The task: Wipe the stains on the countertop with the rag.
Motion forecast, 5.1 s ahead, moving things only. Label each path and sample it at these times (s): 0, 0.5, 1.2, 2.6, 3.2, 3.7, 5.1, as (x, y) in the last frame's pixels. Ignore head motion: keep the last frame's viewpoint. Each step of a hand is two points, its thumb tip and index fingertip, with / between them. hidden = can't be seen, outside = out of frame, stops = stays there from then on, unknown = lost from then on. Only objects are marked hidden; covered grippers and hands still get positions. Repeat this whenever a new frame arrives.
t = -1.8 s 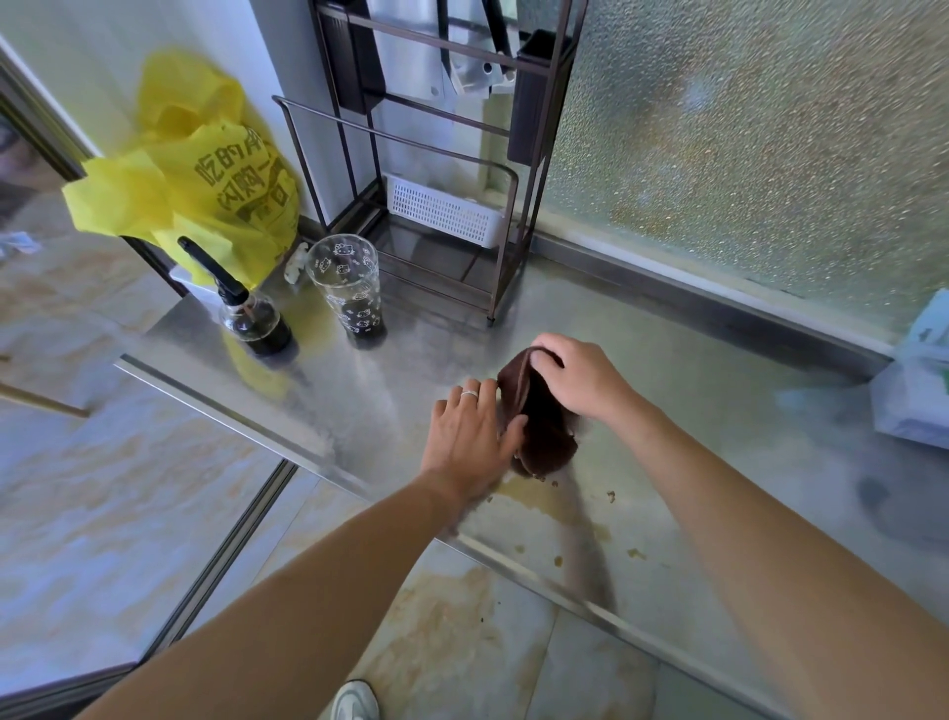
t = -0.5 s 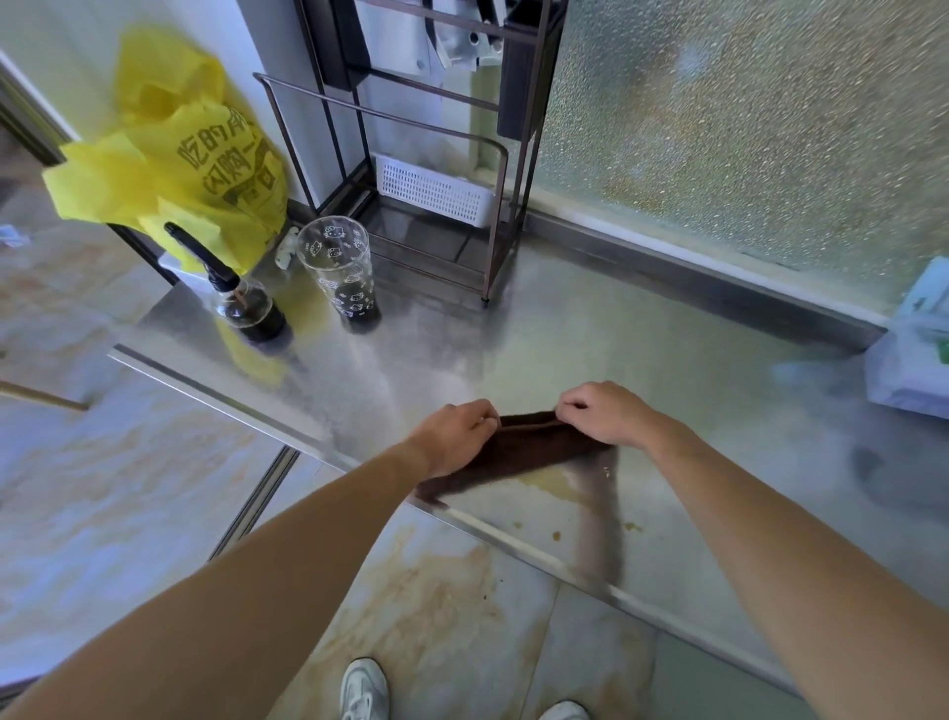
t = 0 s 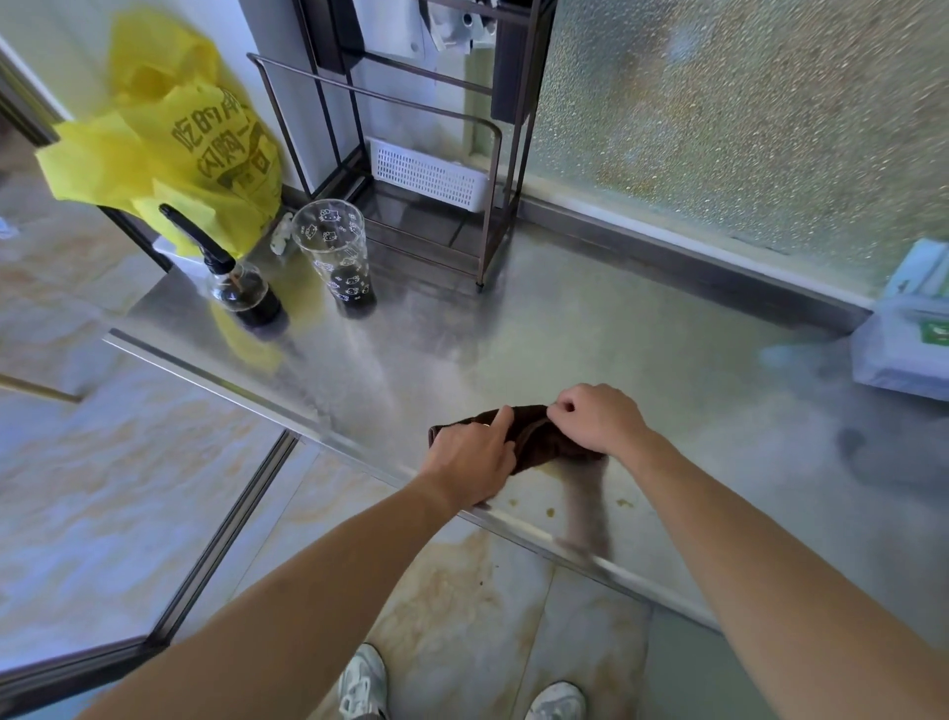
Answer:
dark brown rag: (531, 436) (538, 441) (540, 444) (527, 448) (610, 389) (516, 445) (532, 450)
left hand: (510, 438)/(501, 425) (501, 442)/(509, 432) (483, 422)/(484, 420) (474, 460)/(477, 444) (474, 445)/(474, 433) (476, 450)/(476, 434) (481, 448)/(479, 442)
right hand: (557, 408)/(577, 427) (580, 428)/(583, 447) (541, 458)/(557, 428) (518, 461)/(548, 458) (613, 393)/(626, 399) (502, 450)/(524, 441) (525, 451)/(545, 445)

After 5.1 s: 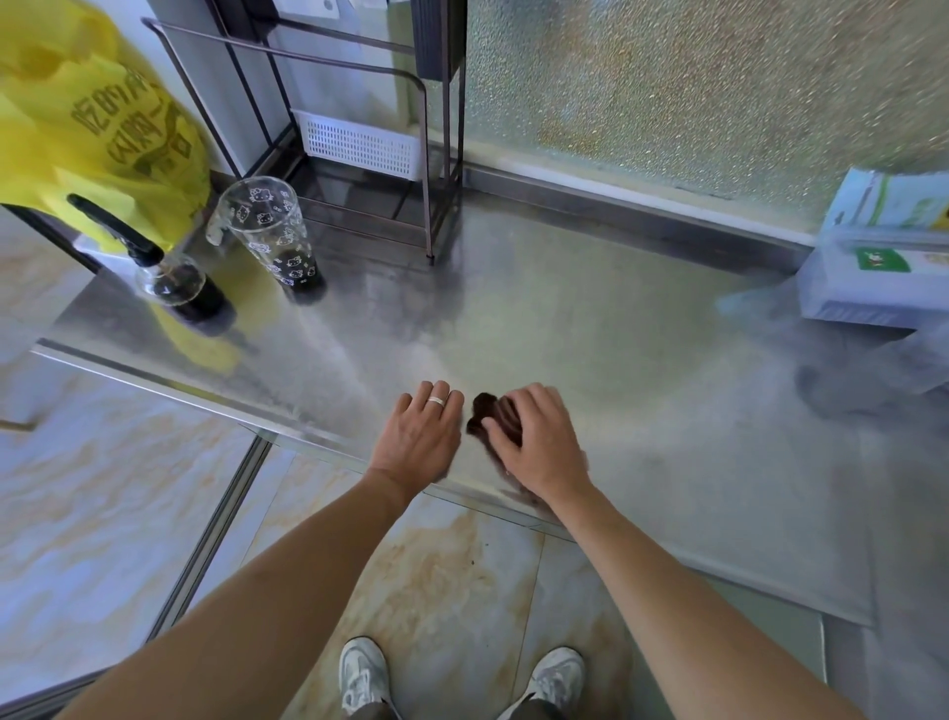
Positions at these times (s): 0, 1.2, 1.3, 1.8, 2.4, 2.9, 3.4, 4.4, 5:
dark brown rag: (497, 416) (602, 402) (650, 391) (552, 393) (539, 459) (595, 348) (498, 424) (522, 381) (679, 337)
left hand: (446, 420)/(443, 415) (442, 422)/(446, 416) (446, 421)/(446, 415) (448, 420)/(448, 414) (440, 420)/(446, 414) (443, 421)/(448, 414) (445, 417)/(447, 413) (447, 409)/(445, 401) (446, 373)/(442, 372)
right hand: (489, 417)/(509, 410) (603, 414)/(618, 387) (648, 404)/(673, 383) (544, 403)/(564, 389) (540, 458)/(548, 433) (586, 358)/(609, 345) (485, 438)/(494, 413) (536, 397)/(538, 361) (681, 343)/(701, 317)

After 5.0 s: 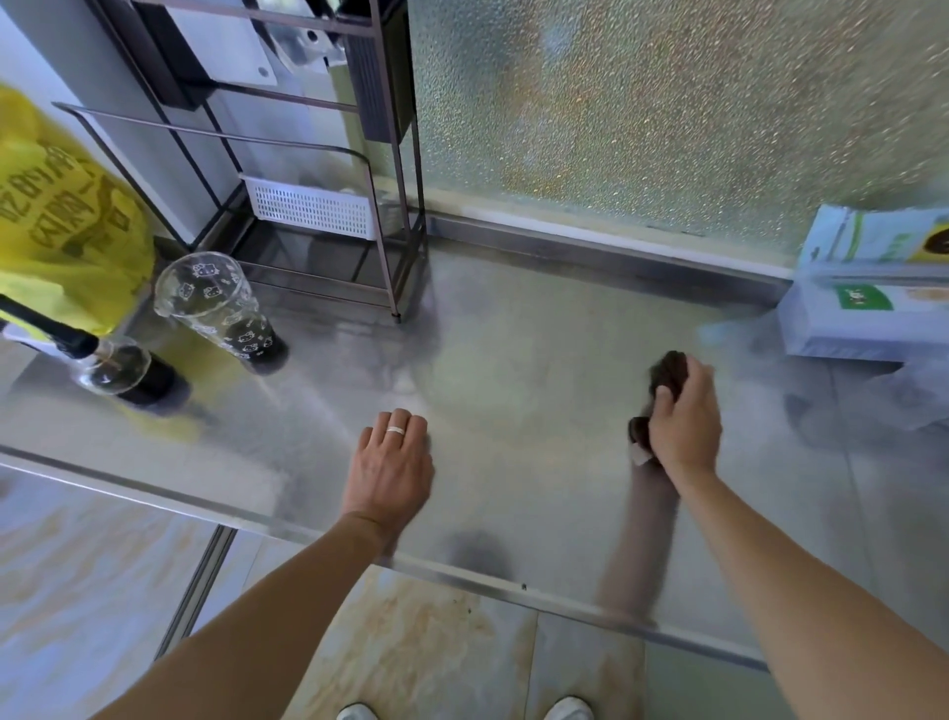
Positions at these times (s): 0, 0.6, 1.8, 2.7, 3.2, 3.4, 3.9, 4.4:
dark brown rag: (663, 386) (489, 427) (631, 441) (468, 492) (547, 491) (634, 397) (571, 355) (468, 508)
left hand: (418, 445)/(414, 443) (423, 445)/(418, 443) (420, 489)/(416, 467) (420, 482)/(418, 465) (416, 484)/(416, 465) (416, 475)/(417, 460) (419, 474)/(420, 458) (414, 468)/(416, 454)
right hand: (665, 393)/(683, 364) (512, 448)/(491, 403) (643, 466)/(653, 425) (499, 506)/(459, 458) (566, 477)/(525, 449) (650, 415)/(657, 374) (594, 374)/(578, 327) (499, 503)/(449, 496)

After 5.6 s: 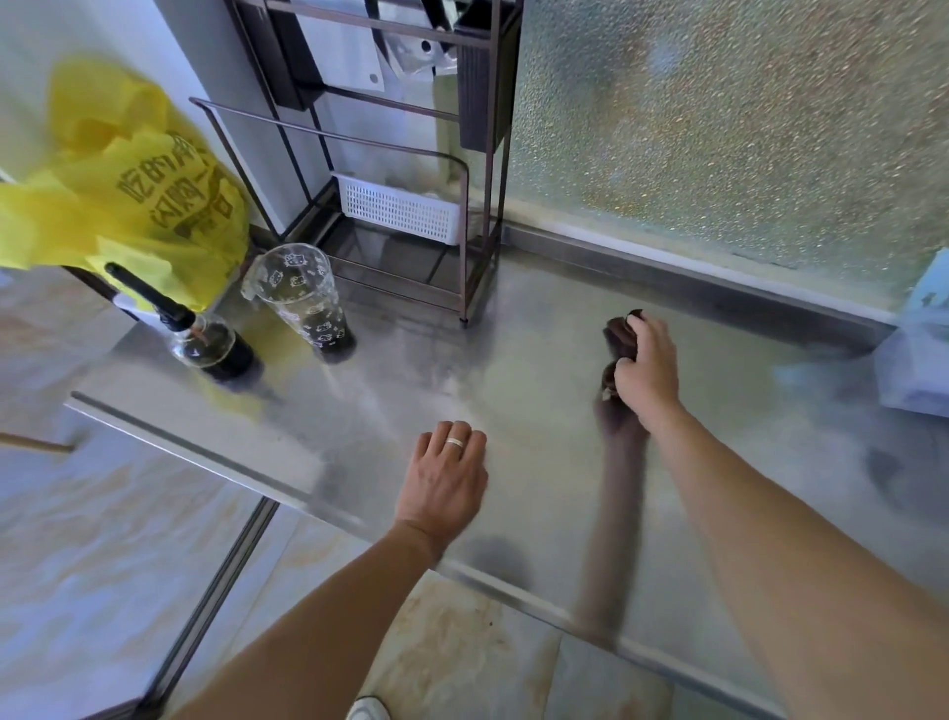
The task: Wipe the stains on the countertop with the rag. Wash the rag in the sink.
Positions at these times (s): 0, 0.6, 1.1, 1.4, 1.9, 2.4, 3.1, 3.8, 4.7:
dark brown rag: (620, 344) (479, 522) (500, 663) (548, 603) (743, 438) outside hidden hidden hidden
left hand: (473, 463)/(471, 455) (456, 475)/(455, 456) (444, 506)/(455, 489) (462, 507)/(481, 486) (687, 424)/(694, 373) (865, 474)/(871, 462) unknown
right hand: (632, 366)/(629, 327) (501, 522)/(452, 506) (519, 625)/(458, 647) (573, 587)/(522, 565) (766, 454)/(760, 391) outside unknown

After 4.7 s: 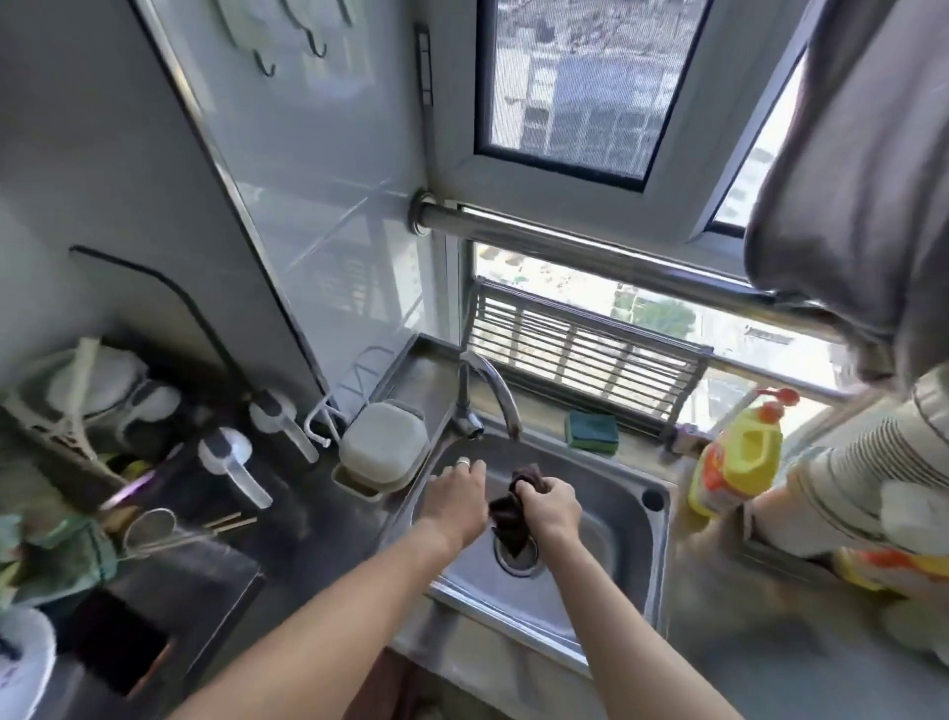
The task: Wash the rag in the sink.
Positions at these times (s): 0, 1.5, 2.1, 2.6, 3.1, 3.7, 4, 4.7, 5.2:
dark brown rag: (513, 512) (505, 479) (506, 482) (502, 476) (499, 466) (508, 483) (512, 493) (519, 505) (511, 511)
left hand: (474, 497)/(477, 476) (476, 425)/(479, 426) (477, 426)/(488, 424) unknown
right hand: (518, 483)/(519, 493) (515, 462)/(519, 448) (517, 460)/(520, 452) (512, 455)/(515, 449) (510, 451)/(515, 439) (519, 465)/(523, 458) (526, 480)/(530, 474) (543, 486)/(526, 486) (537, 485)/(530, 497)

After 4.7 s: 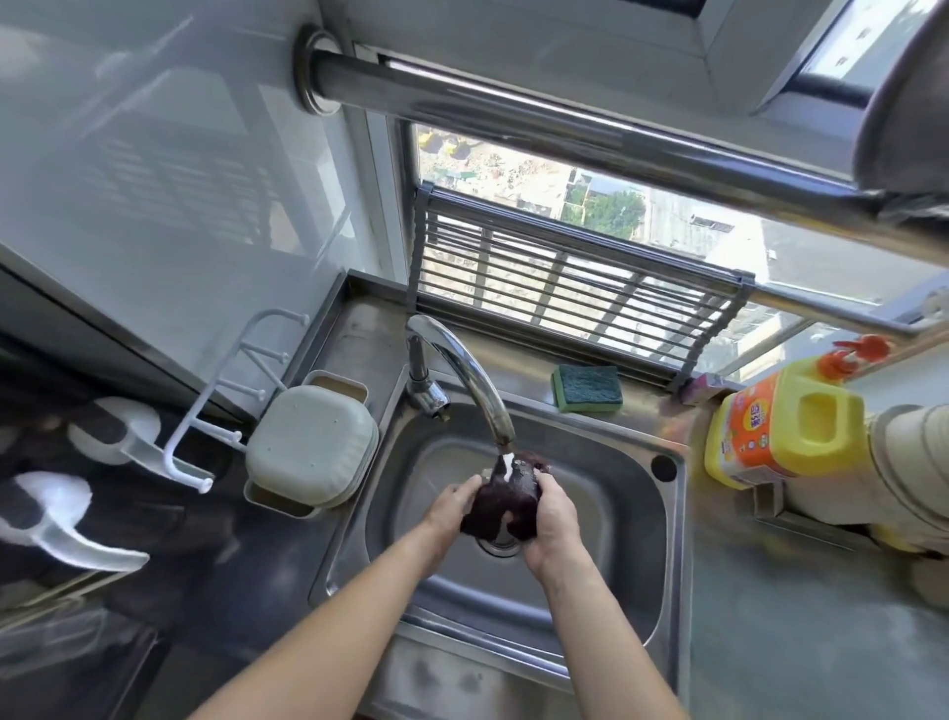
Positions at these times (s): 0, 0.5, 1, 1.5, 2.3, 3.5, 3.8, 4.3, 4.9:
dark brown rag: (503, 502) (493, 509) (501, 495) (503, 507) (493, 534) (493, 507) (495, 541) (491, 545) (490, 510)
left hand: (482, 479)/(498, 493) (458, 463)/(478, 491) (460, 466)/(516, 535) (471, 494)/(471, 481) (511, 452)/(522, 491) (489, 502)/(499, 484) (496, 467)/(501, 484) (495, 464)/(508, 494) (496, 470)/(497, 493)
right hand: (532, 474)/(511, 474) (525, 474)/(517, 489) (516, 459)/(512, 466) (554, 469)/(534, 482) (517, 455)/(508, 473) (530, 473)/(518, 471) (505, 466)/(508, 473) (503, 473)/(514, 504) (510, 464)/(516, 477)

